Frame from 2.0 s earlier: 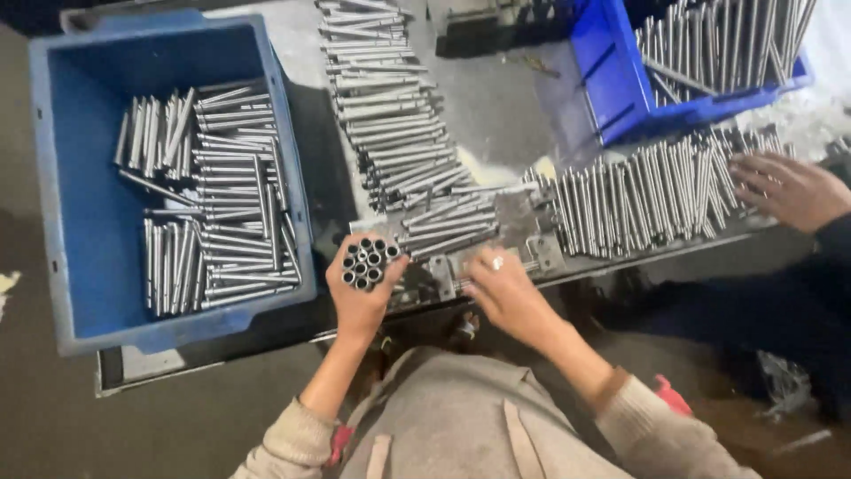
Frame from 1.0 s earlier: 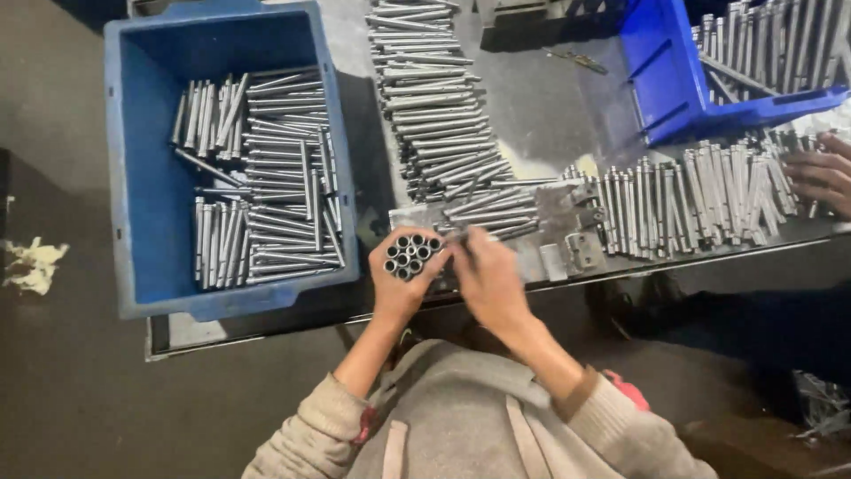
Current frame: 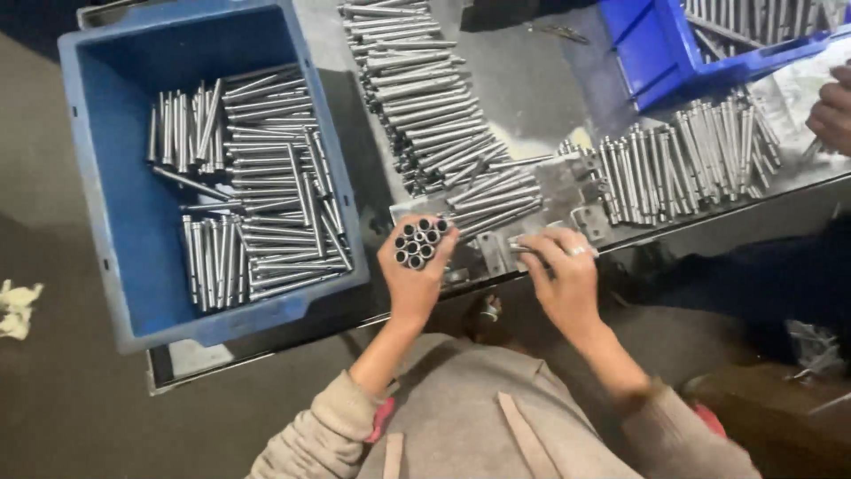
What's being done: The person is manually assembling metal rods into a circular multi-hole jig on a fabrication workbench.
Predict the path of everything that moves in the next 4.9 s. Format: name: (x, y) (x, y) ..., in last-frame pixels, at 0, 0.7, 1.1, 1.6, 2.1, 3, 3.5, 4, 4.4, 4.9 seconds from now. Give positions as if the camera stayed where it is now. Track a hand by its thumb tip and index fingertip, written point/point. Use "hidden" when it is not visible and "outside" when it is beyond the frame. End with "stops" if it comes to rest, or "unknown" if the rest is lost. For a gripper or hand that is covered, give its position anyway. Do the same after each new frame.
steel tube: (545, 249) (724, 148) hidden hidden hidden hidden hidden hidden hidden hidden
steel tube: hidden hidden (464, 227) (462, 330) (462, 333) (438, 346) (416, 77) hidden hidden hidden
steel tube: hidden hidden hidden hidden hidden hidden hidden (460, 237) (465, 220) (461, 334)
left hand: (456, 235)/(440, 226) (476, 232)/(462, 230) (467, 237)/(445, 228) (455, 236)/(440, 225) (450, 228)/(440, 222) (438, 230)/(439, 224) (448, 234)/(441, 224) (453, 243)/(448, 236) (452, 247)/(451, 227) (451, 238)/(440, 223)
right hand: (524, 252)/(521, 243) (677, 140)/(731, 106) (474, 239)/(468, 229) (455, 297)/(445, 318) (452, 295)/(448, 319) (437, 349)/(453, 371) (386, 104)/(377, 66) (464, 246)/(448, 231) (462, 225)/(455, 210) (456, 302)/(442, 324)

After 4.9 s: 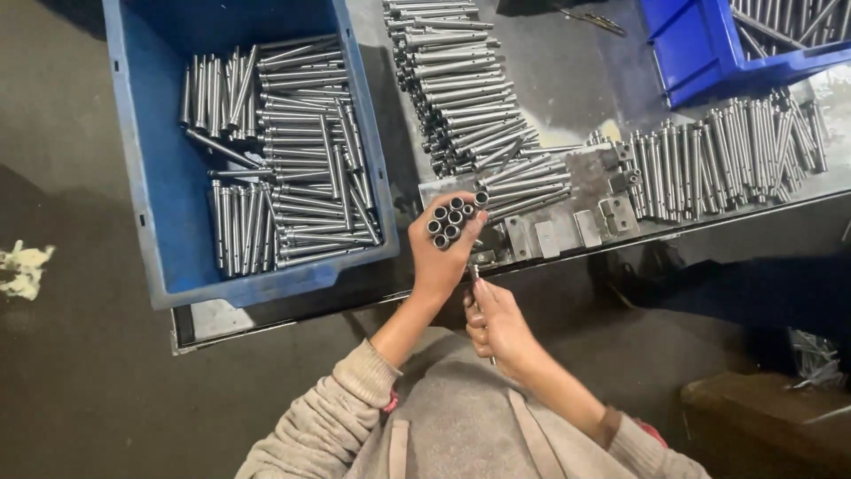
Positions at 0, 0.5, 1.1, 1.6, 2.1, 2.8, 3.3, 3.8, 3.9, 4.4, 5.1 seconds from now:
steel tube: (483, 313) (577, 246) hidden hidden hidden hidden hidden hidden hidden hidden hidden
steel tube: hidden hidden hidden (485, 206) (480, 310) (565, 241) hidden hidden hidden hidden hidden
steel tube: hidden hidden hidden hidden hidden hidden hidden (488, 220) (495, 211) (477, 299) (458, 319)
left hand: (486, 214)/(476, 198) (490, 213)/(475, 201) (492, 214)/(485, 209) (485, 214)/(478, 205) (480, 214)/(470, 198) (493, 210)/(483, 188) (488, 216)/(479, 215) (506, 223)/(495, 210) (494, 219)/(486, 208) (474, 211)/(468, 197) (471, 205)/(469, 189)
right hand: (479, 281)/(464, 302) (558, 250)/(554, 235) (683, 204)/(678, 194) (483, 215)/(480, 210) (476, 281)/(464, 299) (535, 247)/(541, 246) (688, 187)/(684, 189) (484, 241)/(472, 215) (492, 221)/(493, 218) (475, 283)/(462, 307) (458, 325)/(478, 350)

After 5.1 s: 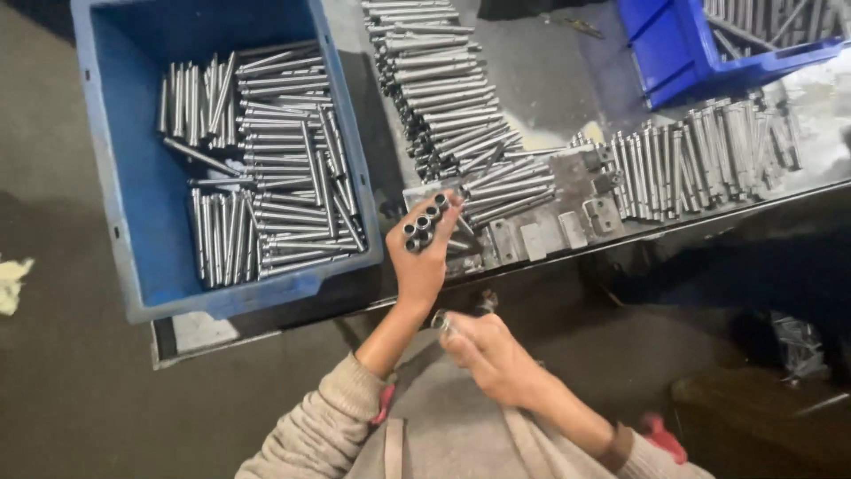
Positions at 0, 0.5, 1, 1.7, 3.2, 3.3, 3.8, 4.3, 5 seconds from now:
bundle of steel tubes: (425, 224) (448, 225) (440, 226) (434, 225) (435, 224) (431, 222) (433, 224) (431, 226) (455, 236)
steel tube: (447, 325) (551, 247) (746, 151) hidden hidden hidden hidden hidden hidden
steel tube: hidden hidden hidden (476, 296) (549, 249) (538, 235) (720, 151) hidden hidden
left hand: (456, 209)/(455, 194) (481, 214)/(478, 200) (464, 210)/(460, 195) (464, 214)/(464, 205) (463, 208)/(464, 193) (458, 205)/(460, 193) (455, 207)/(459, 202) (451, 208)/(448, 196) (490, 226)/(487, 204)
right hand: (447, 331)/(468, 356) (522, 255)/(524, 253) (711, 136)/(751, 107) (476, 290)/(459, 304) (523, 258)/(525, 256) (515, 242)/(514, 238) (675, 135)/(736, 109) (731, 110)/(783, 87) (476, 254)/(460, 237)

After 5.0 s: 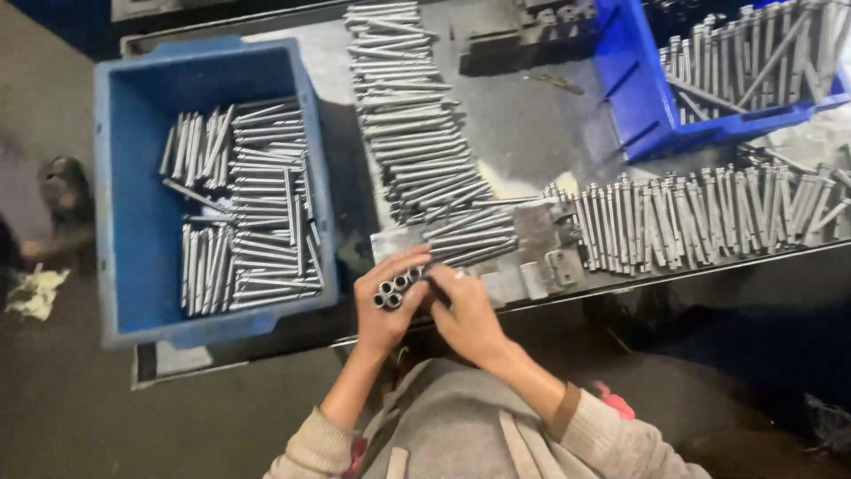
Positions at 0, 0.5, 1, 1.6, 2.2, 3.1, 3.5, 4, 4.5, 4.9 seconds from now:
bundle of steel tubes: (396, 287) (377, 277) (374, 269) (375, 271) (378, 269) (381, 270) (379, 266) stops
steel tube: (428, 277) (425, 365) (422, 358) (436, 359) (423, 363) (505, 297) (506, 279) (507, 277) (512, 323) (721, 206)
left hand: (429, 280)/(430, 258) (405, 260)/(416, 259) (402, 260)/(406, 242) (399, 263)/(403, 242) (407, 263)/(408, 243) (405, 261)/(406, 245) (391, 257)/(400, 242) (395, 254)/(401, 241) stops
right hand: (436, 300)/(420, 284) (419, 327)/(409, 353) (417, 321)/(409, 347) (431, 327)/(418, 355) (415, 332)/(406, 352) (479, 300)/(477, 296) (478, 284)/(476, 285) (477, 284)/(483, 287) (489, 327)/(495, 334) (743, 180)/(708, 187)

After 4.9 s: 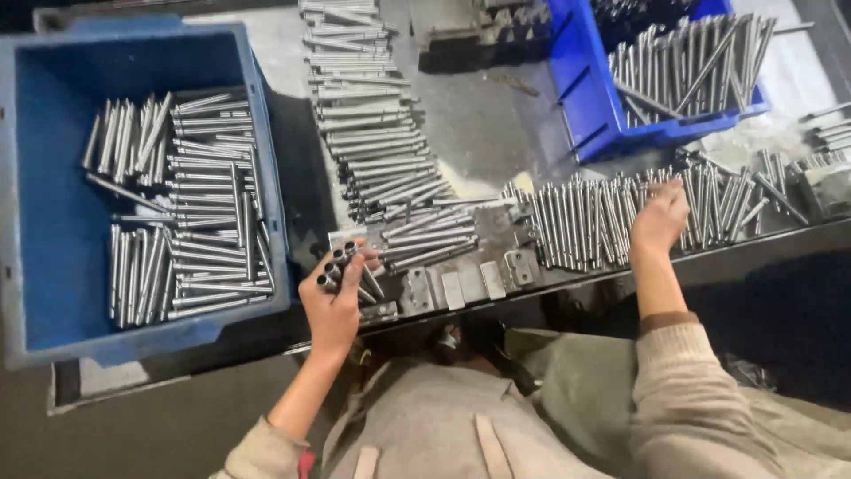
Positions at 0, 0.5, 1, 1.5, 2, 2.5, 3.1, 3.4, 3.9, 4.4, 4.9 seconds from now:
bundle of steel tubes: (340, 267) (346, 289) (325, 282) (327, 287) (339, 286) (347, 283) (328, 295) (330, 294) (343, 290) (354, 283) (341, 286)
steel tube: hidden (390, 272) (381, 355) (332, 402) (461, 290) (612, 222) hidden hidden hidden hidden hidden
steel tube: hidden hidden hidden hidden hidden hidden (383, 353) (379, 367) (463, 312) (462, 283) (466, 284)
left hand: (356, 256)/(363, 242) (367, 281)/(378, 255) (337, 280)/(365, 258) (330, 276)/(371, 265) (349, 291)/(371, 243) (353, 291)/(362, 231) (308, 289)/(368, 256) (315, 283)/(373, 255) (329, 281)/(378, 250) (330, 287)/(378, 246) (321, 281)/(378, 252)
right hand: (679, 182)/(649, 188) (398, 294)/(393, 267) (375, 342)/(378, 372) (333, 406)/(354, 426) (434, 297)/(436, 294) (582, 209)/(618, 187) (377, 338)/(374, 367) (377, 331)/(373, 363) (447, 320)/(442, 315) (436, 290)/(440, 290) (437, 292)/(447, 291)

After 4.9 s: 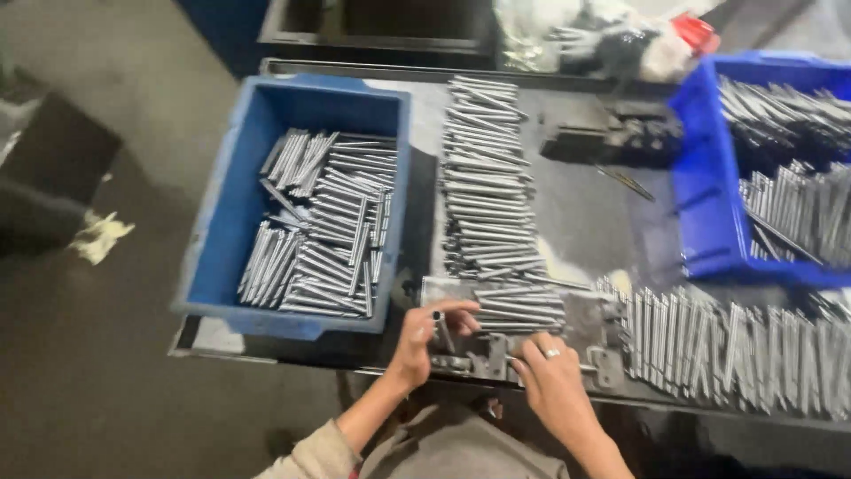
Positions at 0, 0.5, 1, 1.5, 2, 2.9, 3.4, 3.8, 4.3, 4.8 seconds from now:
bundle of steel tubes: (441, 329) (437, 327) (458, 321) (424, 331) (433, 335) (434, 329) hidden hidden hidden hidden
steel tube: (545, 363) (539, 382) hidden hidden hidden hidden hidden hidden hidden hidden
steel tube: hidden hidden hidden (443, 399) (416, 417) (724, 349) hidden hidden hidden hidden
steel tube: hidden hidden hidden hidden hidden hidden (478, 352) (437, 399) (437, 417) (543, 365)
left hand: (430, 319)/(478, 308) (427, 315)/(477, 304) (439, 329)/(482, 292) (417, 314)/(468, 308) (435, 316)/(472, 320) (418, 313)/(469, 325) (422, 329)/(465, 299) (419, 310)/(462, 316) (425, 310)/(465, 320) (433, 301)/(466, 315)
right hand: (514, 362)/(524, 365) (517, 383)/(530, 392) (679, 339)/(713, 323) (439, 381)/(445, 412) (409, 426)/(410, 425) (692, 332)/(756, 323) (478, 350)/(467, 365) (438, 386)/(424, 413) (440, 378)/(433, 402) (520, 365)/(520, 353)

